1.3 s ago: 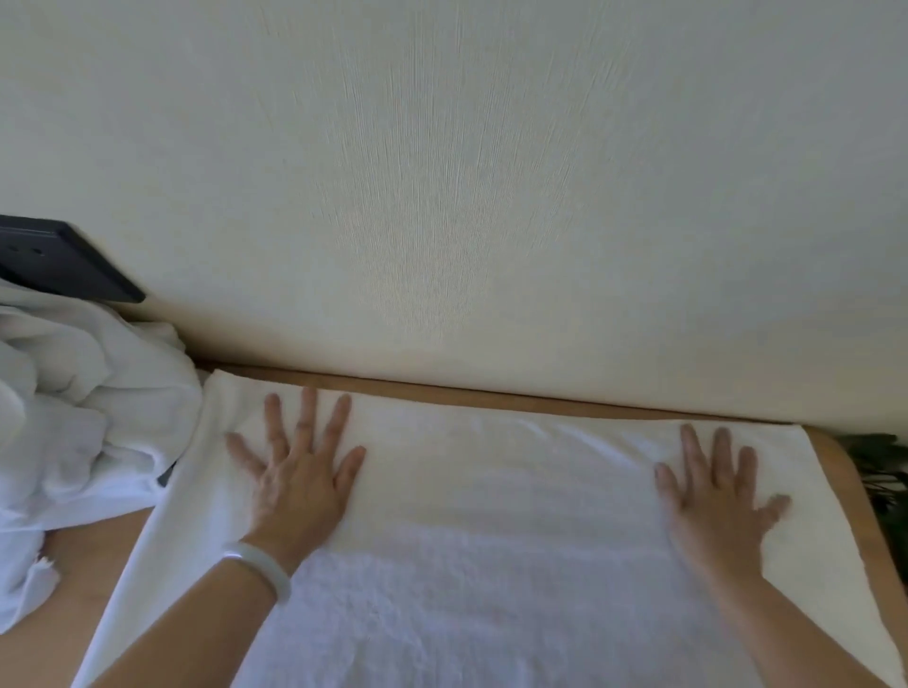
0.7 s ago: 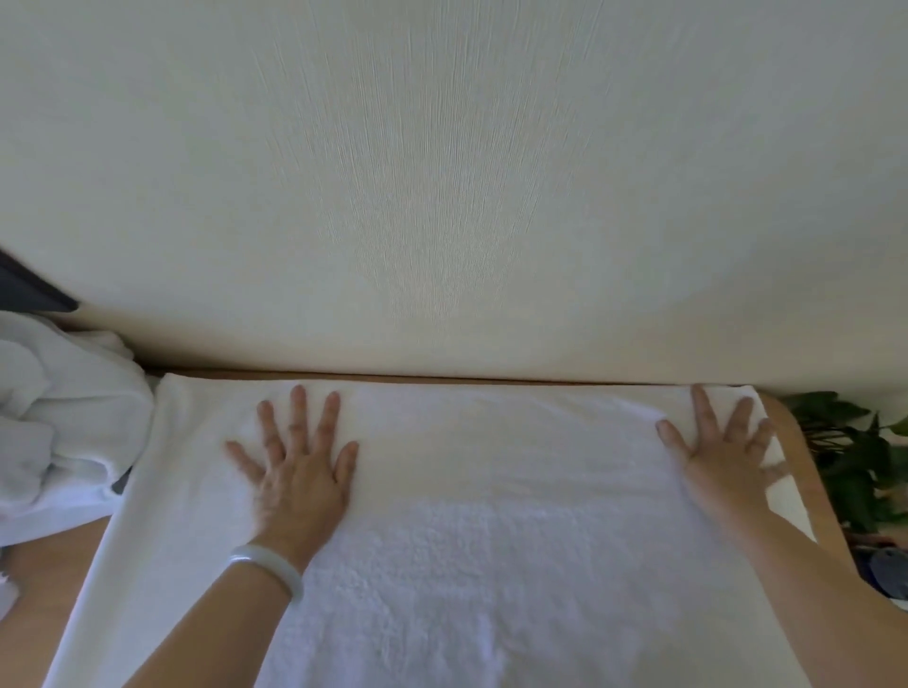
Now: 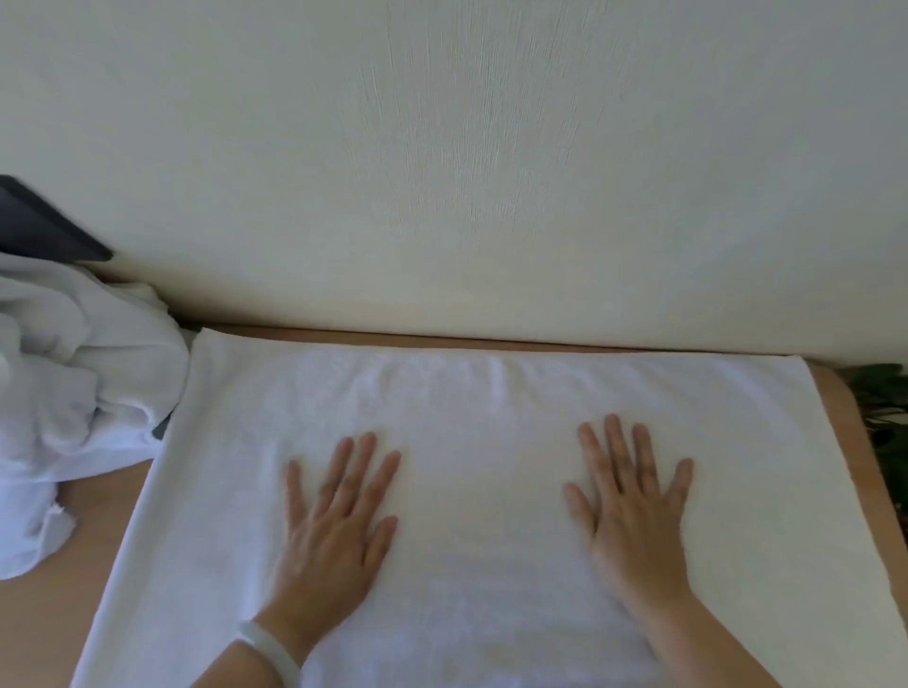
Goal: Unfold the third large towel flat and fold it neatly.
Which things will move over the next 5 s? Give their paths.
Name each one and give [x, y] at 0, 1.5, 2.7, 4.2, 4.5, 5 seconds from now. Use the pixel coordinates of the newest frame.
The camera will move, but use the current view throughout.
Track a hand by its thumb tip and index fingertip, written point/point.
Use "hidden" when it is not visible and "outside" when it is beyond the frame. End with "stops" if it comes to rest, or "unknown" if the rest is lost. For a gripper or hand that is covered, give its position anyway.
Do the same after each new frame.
large white towel: [490, 532] [473, 664] [489, 641] [492, 613] [460, 626] [454, 648]
left hand: [390, 516]/[390, 455] [410, 629]/[411, 558] [527, 619]/[536, 552] [256, 638]/[258, 568] [265, 656]/[262, 583] [386, 668]/[389, 590]
right hand: [568, 486]/[584, 436] [468, 628]/[476, 558] [615, 589]/[643, 529] [430, 649]/[439, 576] [368, 665]/[380, 586] [388, 666]/[362, 605]

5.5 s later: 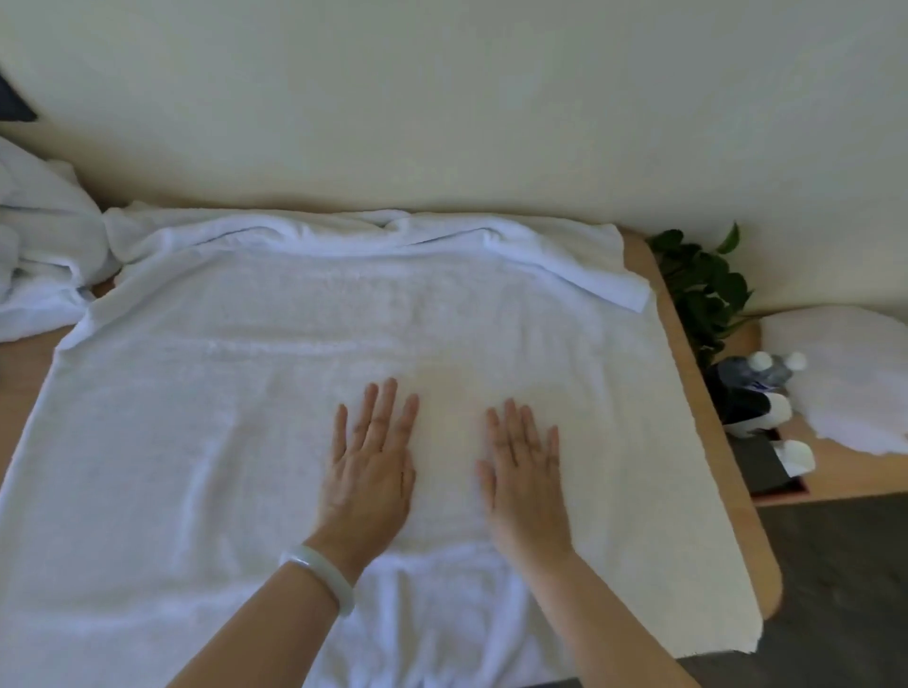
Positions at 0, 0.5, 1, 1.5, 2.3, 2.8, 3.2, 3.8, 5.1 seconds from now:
large white towel: [376, 418] [381, 428] [388, 426] [405, 420] [382, 369] [388, 378] [416, 377] [378, 376] [419, 379]
left hand: [400, 453]/[402, 400] [440, 467]/[443, 415] [441, 466]/[440, 414] [252, 485]/[233, 434] [417, 463]/[421, 414] [436, 466]/[436, 420] [298, 485]/[282, 433] [191, 486]/[167, 435] [81, 591]/[111, 523]
right hand: [482, 462]/[493, 421] [604, 444]/[634, 406] [613, 461]/[641, 425] [544, 436]/[563, 393] [523, 445]/[543, 403] [556, 451]/[577, 408] [431, 454]/[437, 411] [428, 455]/[437, 411] [635, 491]/[636, 476]

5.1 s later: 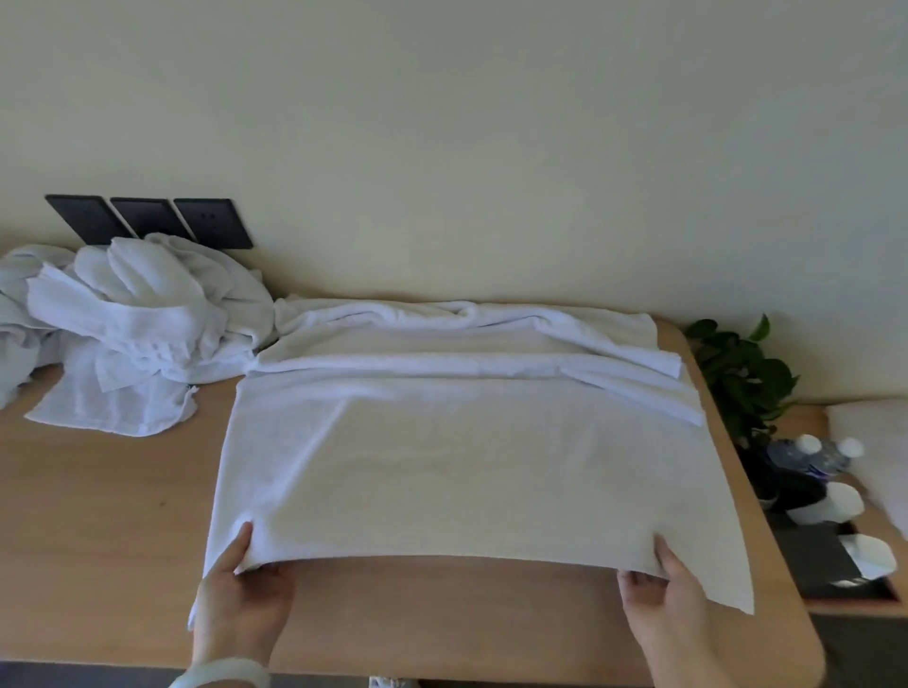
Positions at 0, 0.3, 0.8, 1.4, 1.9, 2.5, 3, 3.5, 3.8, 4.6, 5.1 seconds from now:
large white towel: [475, 418] [472, 410] [461, 391] [479, 444] [486, 487] [440, 454] [454, 421] [440, 378] [440, 379] [443, 386] [403, 391]
left hand: [265, 523]/[269, 497] [229, 450]/[234, 436] [366, 425]/[364, 387] [372, 554]/[368, 476] [323, 533]/[323, 476] [198, 504]/[195, 489] [276, 371]/[272, 370] [278, 363]/[277, 367] [291, 343]/[284, 347] [289, 332]/[282, 341] [262, 370]/[266, 377]
right hand: [650, 529]/[657, 522] [687, 453]/[692, 442] [513, 420]/[516, 375] [501, 525]/[518, 467] [530, 563]/[521, 513] [525, 499]/[540, 489] [512, 377]/[511, 373] [505, 368]/[516, 368] [497, 330]/[511, 329] [476, 329]/[480, 320] [293, 352]/[286, 330]

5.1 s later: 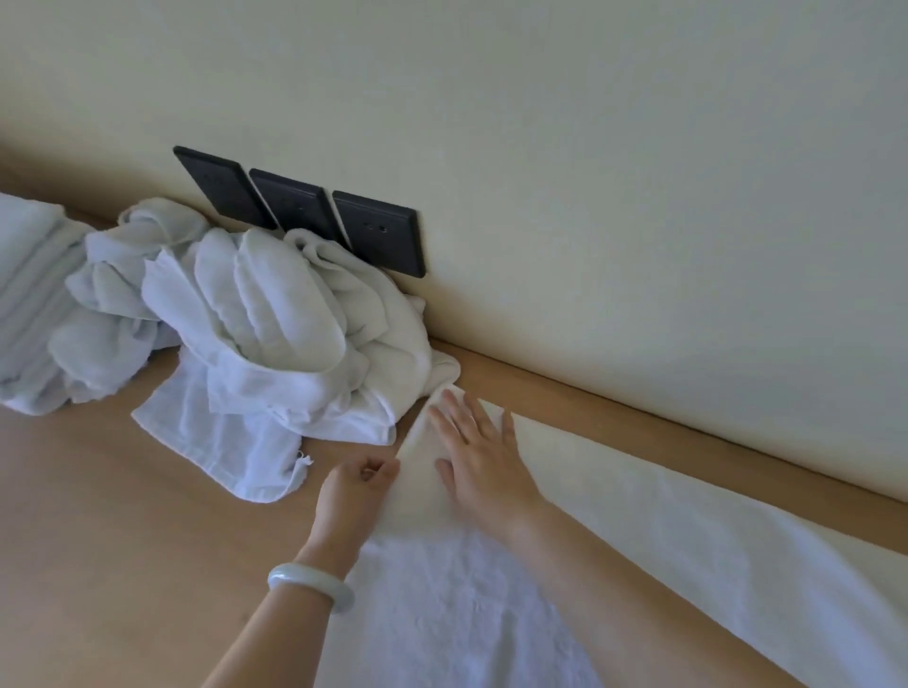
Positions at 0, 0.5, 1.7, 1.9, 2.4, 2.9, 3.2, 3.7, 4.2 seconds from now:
large white towel: [596, 589] [539, 612] outside outside outside outside outside [764, 665] [799, 672]
left hand: [394, 459]/[397, 471] [298, 658]/outside outside outside/[651, 686] outside outside outside [875, 624]/outside [899, 634]/[898, 611]
right hand: [441, 452]/[436, 404] [412, 449]/[428, 398] outside outside outside outside outside outside outside

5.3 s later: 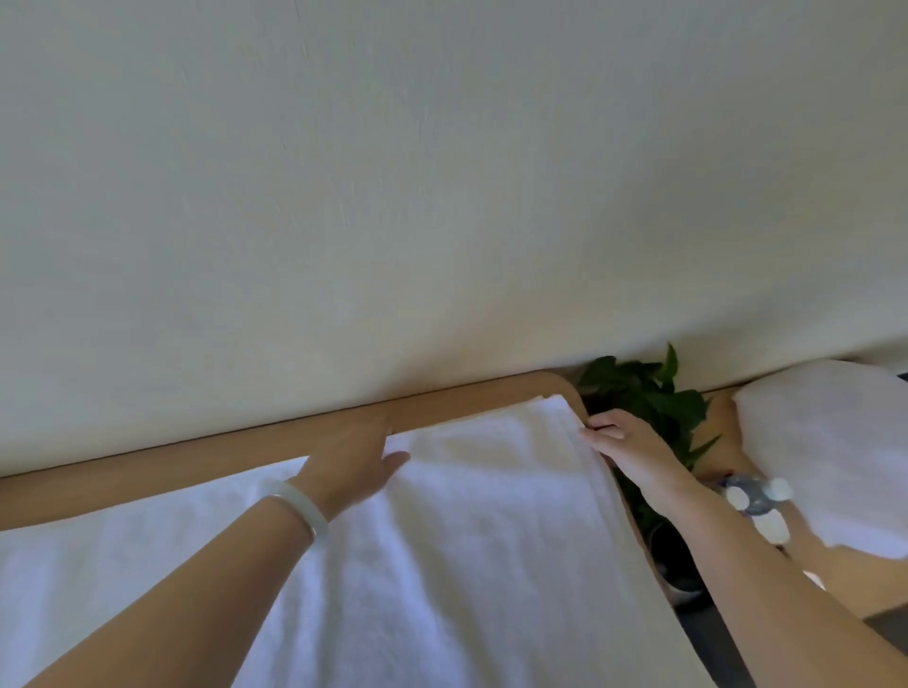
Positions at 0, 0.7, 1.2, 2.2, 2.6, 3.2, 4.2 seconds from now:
large white towel: [369, 582] [458, 617] [459, 610] [462, 582] [456, 595] [394, 579] [316, 596]
left hand: [406, 444]/[390, 417] [563, 424]/[554, 382] [545, 421]/[529, 393] [564, 414]/[546, 407] [544, 432]/[509, 412] [481, 423]/[466, 401] [343, 437]/[308, 453]
right hand: [574, 431]/[585, 422] [669, 685]/[680, 665] outside outside [591, 597]/[610, 544] [522, 502]/[534, 469] [476, 446]/[488, 404]

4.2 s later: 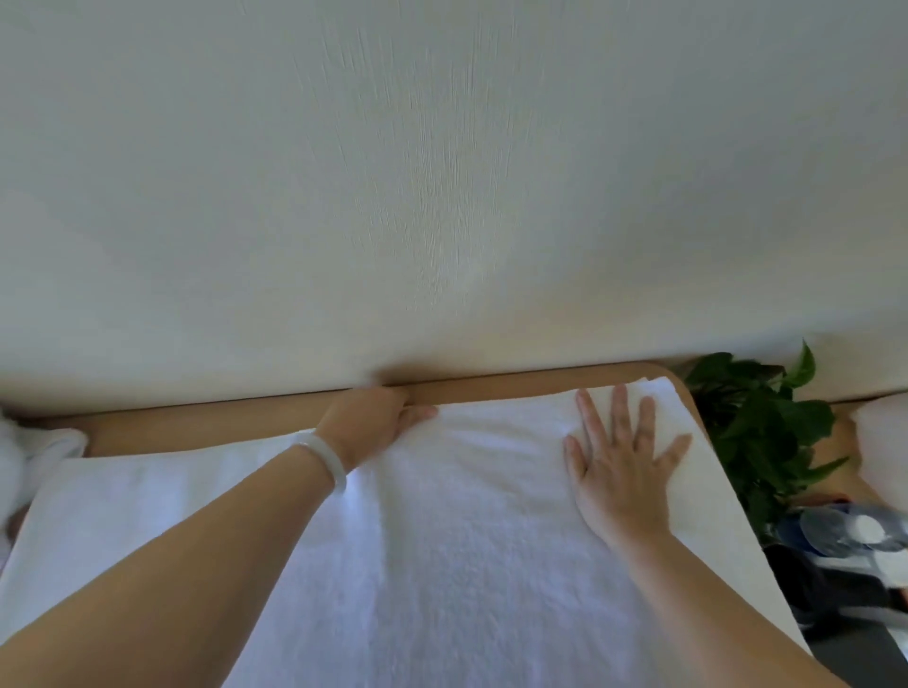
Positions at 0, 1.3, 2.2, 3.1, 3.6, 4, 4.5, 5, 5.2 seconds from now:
large white towel: [404, 560] [391, 587] [339, 586] [303, 659] [299, 664] [354, 641] [340, 635] [363, 642] [365, 654]
left hand: [436, 408]/[398, 420] [315, 530]/[312, 473] [176, 530]/[180, 476] outside/[159, 646] outside/[109, 680] outside/[163, 665] outside/[369, 608] outside/[370, 606] [378, 687]/[373, 604]
right hand: [574, 432]/[587, 390] [391, 588]/[391, 522] [225, 581]/[234, 519] [160, 679]/[176, 602] outside/[190, 648] outside outside/[523, 616] [651, 641]/[676, 579] [726, 676]/[776, 623]

